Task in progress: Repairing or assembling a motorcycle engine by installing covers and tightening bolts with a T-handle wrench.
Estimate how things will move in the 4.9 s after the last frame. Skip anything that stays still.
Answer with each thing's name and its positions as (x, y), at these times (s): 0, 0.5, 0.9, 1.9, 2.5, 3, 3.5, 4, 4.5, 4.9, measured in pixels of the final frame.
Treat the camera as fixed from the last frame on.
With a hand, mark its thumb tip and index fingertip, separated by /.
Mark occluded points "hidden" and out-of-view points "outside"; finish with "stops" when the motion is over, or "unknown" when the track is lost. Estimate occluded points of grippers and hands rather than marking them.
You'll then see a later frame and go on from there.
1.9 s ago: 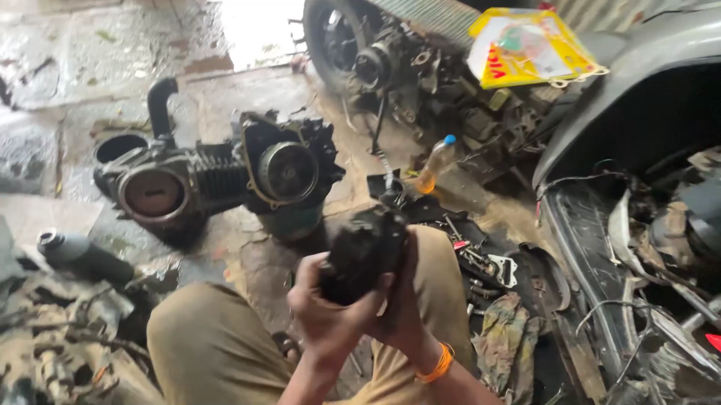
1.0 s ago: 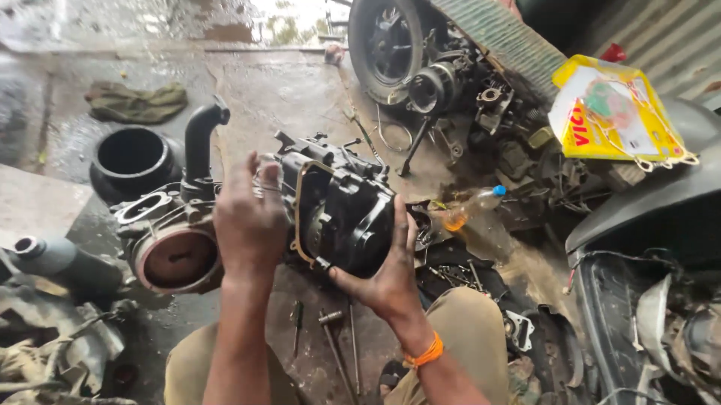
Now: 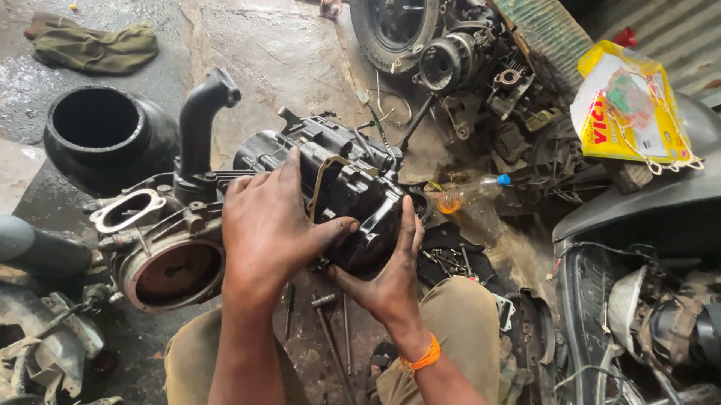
black engine side cover: (366, 225) (365, 222) (369, 221) (352, 213) (363, 216) (358, 212) (355, 215) (383, 236) (393, 277) (393, 277)
left hand: (352, 230)/(286, 146) (350, 243)/(288, 144) (353, 248)/(295, 152) (360, 246)/(301, 154) (358, 213)/(300, 156) (355, 205)/(304, 157) (345, 192)/(301, 156) (358, 195)/(300, 157) (348, 181)/(294, 142) (216, 322)/(151, 311)
right hand: (330, 270)/(416, 195) (331, 270)/(414, 197) (336, 269)/(417, 206) (332, 261)/(407, 198) (327, 264)/(410, 194) (328, 264)/(404, 189) (327, 271)/(396, 187) (409, 205)/(432, 172) (417, 183)/(417, 169) (418, 202)/(402, 201)

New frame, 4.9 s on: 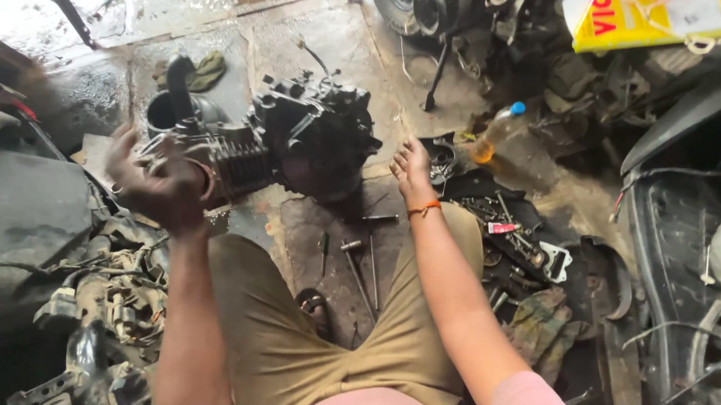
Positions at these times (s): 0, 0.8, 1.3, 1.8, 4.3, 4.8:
stained multicoloured rag: (541, 332) (541, 332) (529, 364) outside hidden hidden
small black sprocket cover: (440, 160) (440, 160) (440, 160) (440, 160) (403, 191) (400, 185)
left hand: (167, 142)/(134, 133) (253, 264)/(240, 264) (415, 278)/(411, 263) (488, 366)/(488, 341) unknown
right hand: (412, 137)/(403, 142) (490, 365)/(519, 348) (532, 365)/(542, 385) outside (418, 210)/(415, 196) (405, 212)/(405, 203)

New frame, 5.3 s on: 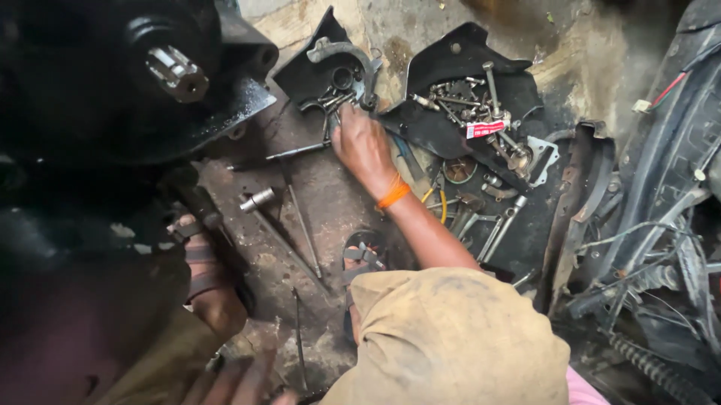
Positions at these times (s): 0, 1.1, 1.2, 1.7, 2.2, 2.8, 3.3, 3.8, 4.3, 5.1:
handful of steel bolts: (335, 108) (322, 146) (321, 146) (317, 155) (323, 160) (318, 170) (318, 157) (310, 157) (315, 162) (330, 161)
left hand: outside/(262, 381) (320, 146)/(325, 135) (320, 145)/(325, 137) (322, 151)/(327, 144) (310, 143)/(335, 148) (321, 157)/(325, 151) (320, 150)/(323, 141) (314, 141)/(323, 140) (317, 151)/(325, 145) (327, 152)/(333, 147)
right hand: (337, 127)/(346, 116) (356, 120)/(349, 97) (355, 118)/(350, 96) (356, 110)/(349, 97) (333, 160)/(337, 145) (342, 107)/(346, 90) (354, 103)/(359, 96) (353, 118)/(355, 115) (344, 119)/(347, 106) (371, 77)/(372, 68)

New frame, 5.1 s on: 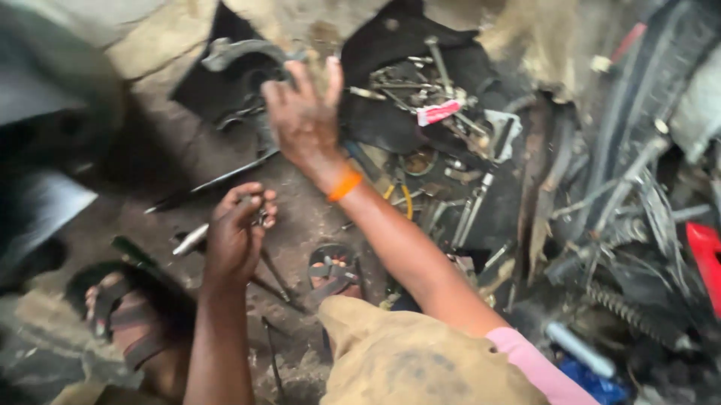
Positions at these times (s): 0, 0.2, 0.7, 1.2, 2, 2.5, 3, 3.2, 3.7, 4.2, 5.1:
handful of steel bolts: (257, 214) (258, 218) (278, 212) outside (11, 381) (21, 315) outside outside outside outside outside
steel bolt: hidden hidden hidden hidden (119, 335) outside outside outside outside hidden hidden
left hand: (253, 196)/(259, 187) (260, 204)/(265, 193) (277, 168)/(295, 180) outside outside outside outside outside outside outside outside
right hand: (274, 100)/(271, 89) (297, 111)/(294, 100) (392, 192)/(403, 188) (538, 231)/(558, 227) outside outside outside outside outside outside outside

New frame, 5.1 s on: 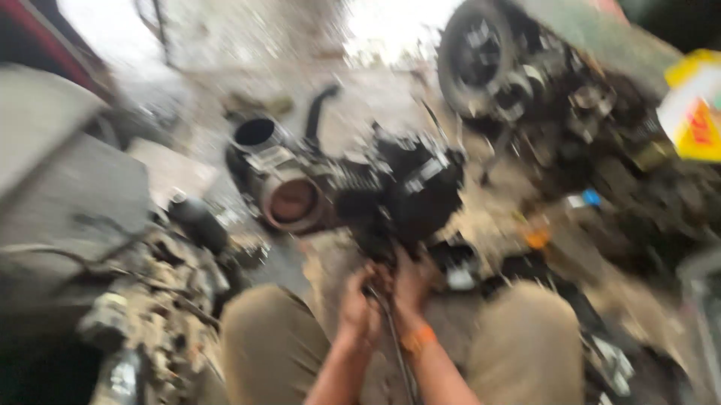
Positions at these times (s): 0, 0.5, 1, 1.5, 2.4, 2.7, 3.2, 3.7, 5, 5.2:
handful of steel bolts: (370, 288) (363, 282) (367, 295) (364, 300) (381, 296) (389, 289) (386, 280) (388, 293) (397, 293) (398, 296)
steel bolt: hidden hidden (425, 263) (446, 236) (448, 248) (441, 246) hidden hidden hidden hidden
left hand: (364, 268)/(375, 265) (367, 274)/(366, 268) (371, 280)/(367, 267) (366, 275)/(371, 279) (374, 270)/(387, 276) (392, 282)/(392, 264) (387, 269)/(389, 258) (378, 277)/(396, 272) (390, 268)/(400, 267) (387, 271)/(402, 276)
right hand: (395, 241)/(398, 235) (377, 296)/(380, 280) (428, 266)/(423, 264) (452, 241)/(452, 235) (447, 254)/(452, 250) (444, 250)/(450, 244) (421, 278)/(423, 271) (462, 236)/(456, 236) (435, 289)/(429, 275) (434, 287)/(431, 278)

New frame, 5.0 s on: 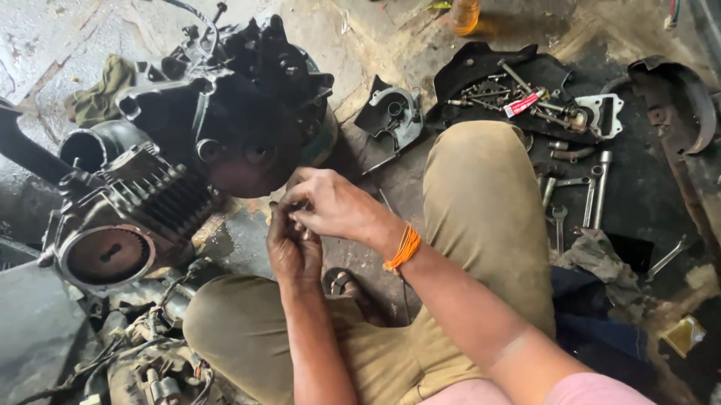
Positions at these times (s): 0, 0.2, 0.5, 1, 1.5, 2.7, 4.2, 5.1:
handful of steel bolts: (299, 225) (298, 230) (300, 230) (297, 229) (299, 232) (314, 241) (312, 239) (276, 242)
left hand: (272, 209)/(285, 199) (270, 214)/(289, 208) (277, 203)/(295, 195) (269, 207)/(292, 207) (270, 210)/(294, 209) (290, 215)/(313, 216) (301, 222)/(308, 210) (260, 228)/(270, 213)
right hand: (296, 218)/(283, 207) (294, 217)/(288, 208) (293, 213)/(299, 202) (276, 71)/(267, 70) (269, 79)/(264, 75) (252, 110)/(247, 105) (255, 101)/(260, 80) (259, 241)/(248, 228)

